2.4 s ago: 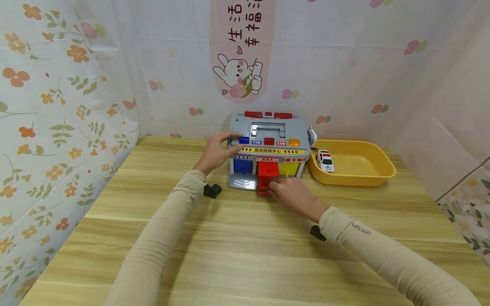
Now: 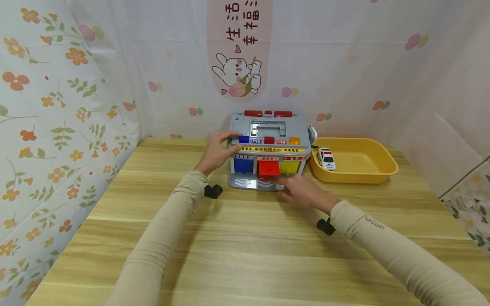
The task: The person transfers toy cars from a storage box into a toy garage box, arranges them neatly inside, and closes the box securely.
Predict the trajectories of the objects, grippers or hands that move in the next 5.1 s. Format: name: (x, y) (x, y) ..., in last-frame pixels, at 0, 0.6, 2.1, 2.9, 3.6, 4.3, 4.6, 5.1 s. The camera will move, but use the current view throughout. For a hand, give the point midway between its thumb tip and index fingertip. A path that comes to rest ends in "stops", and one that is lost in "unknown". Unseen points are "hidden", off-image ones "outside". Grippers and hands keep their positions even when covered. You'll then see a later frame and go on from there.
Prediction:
right hand: (277, 190) (282, 188) (269, 155) (267, 154) (269, 151) (268, 154) (271, 151) (335, 135)

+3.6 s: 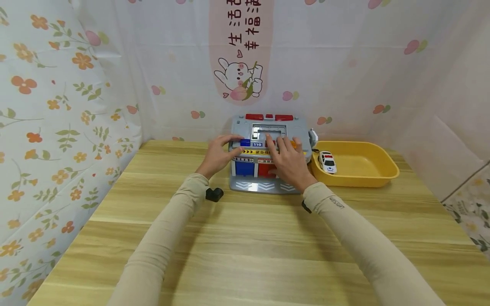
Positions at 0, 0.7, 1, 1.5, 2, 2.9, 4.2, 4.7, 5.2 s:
white toy police car: (327, 162) (327, 162) (327, 162) (327, 162) (327, 162) (327, 163) (332, 160) (327, 162) (321, 178)
right hand: (270, 154) (268, 157) (272, 154) (335, 138) (327, 162) (328, 167) (329, 164) (325, 168) (319, 186)

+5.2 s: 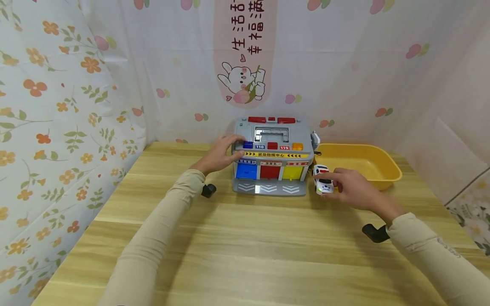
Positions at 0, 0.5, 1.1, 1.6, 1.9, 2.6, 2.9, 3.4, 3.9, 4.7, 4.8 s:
white toy police car: (323, 180) (295, 192) (263, 193) (254, 192) (251, 191) (248, 188) stops
right hand: (321, 189) (296, 202) (262, 203) (252, 199) (250, 198) (246, 191) (247, 187) (248, 183) (248, 188) (286, 172) (291, 166)

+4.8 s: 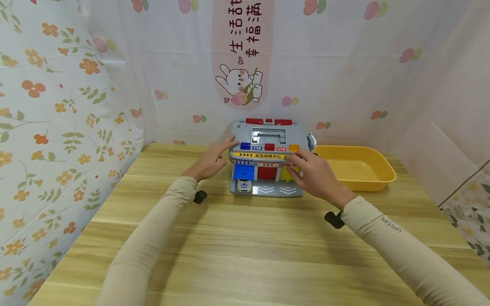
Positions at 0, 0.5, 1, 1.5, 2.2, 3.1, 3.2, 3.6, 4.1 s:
left hand: (237, 151) (239, 166) (240, 168) (242, 168) (242, 163) (238, 164) (238, 164) (244, 153) (246, 160)
right hand: (288, 166) (304, 148) (303, 151) (301, 154) stops

